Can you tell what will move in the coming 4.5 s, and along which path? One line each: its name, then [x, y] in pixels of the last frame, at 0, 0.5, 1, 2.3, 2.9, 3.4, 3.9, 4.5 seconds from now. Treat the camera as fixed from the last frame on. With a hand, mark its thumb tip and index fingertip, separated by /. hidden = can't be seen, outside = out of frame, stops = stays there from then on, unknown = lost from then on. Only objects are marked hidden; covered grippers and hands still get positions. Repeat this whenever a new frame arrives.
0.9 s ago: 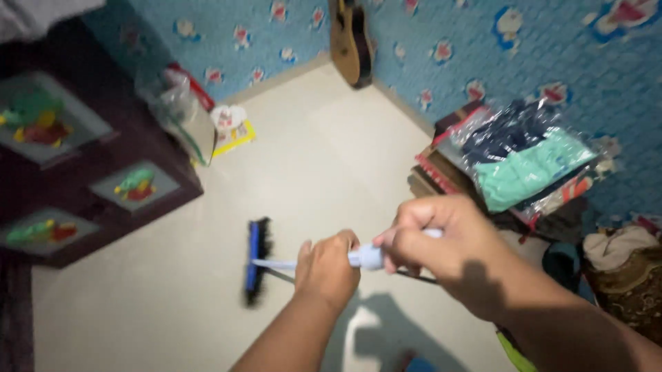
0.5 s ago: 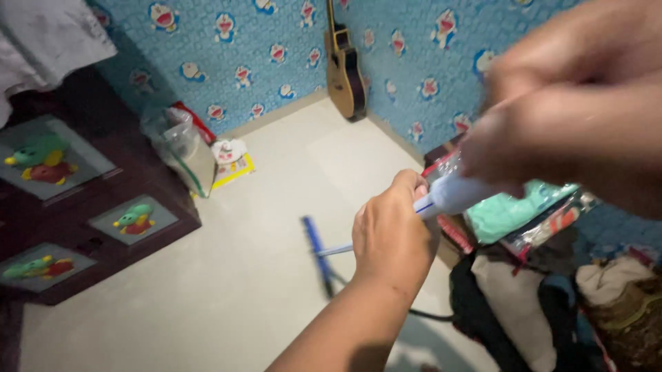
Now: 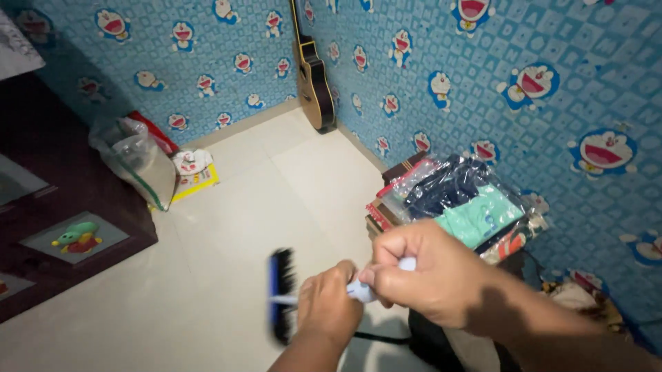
blue broom with black bristles: [292, 301] [341, 221] [301, 275] [316, 248] [281, 292] [293, 257] [245, 311] [148, 303]
left hand: [353, 287]/[352, 284] [410, 186]/[407, 172] [362, 259]/[355, 254] [384, 192]/[384, 182] [342, 261]/[338, 265] [368, 197]/[369, 183] [305, 309]/[304, 304] [236, 289]/[242, 270]
right hand: [367, 284]/[395, 298] [431, 136]/[462, 146] [388, 246]/[415, 255] [424, 114]/[429, 129] [343, 251]/[367, 262] [397, 117]/[400, 128] [262, 346]/[290, 352] [133, 308]/[175, 306]

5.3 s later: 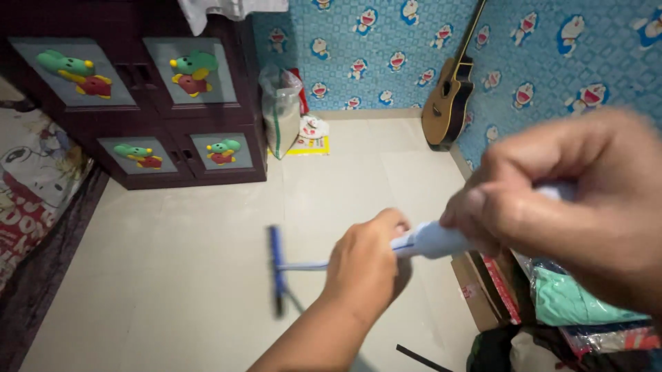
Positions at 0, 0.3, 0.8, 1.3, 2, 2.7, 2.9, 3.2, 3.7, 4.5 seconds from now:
blue broom with black bristles: [310, 267] [304, 259] [211, 306] [383, 319] outside outside outside outside outside outside
left hand: [400, 237]/[403, 235] [359, 250]/[364, 250] [291, 284]/[294, 273] [436, 293]/[432, 287] [396, 339]/[399, 327] outside [151, 344]/[158, 334] [135, 341]/[147, 331] outside [64, 361]/[61, 365]
right hand: [478, 206]/[493, 237] [320, 272]/[352, 292] [335, 268]/[350, 283] [424, 337]/[453, 353] [502, 338]/[535, 371] outside outside outside outside outside

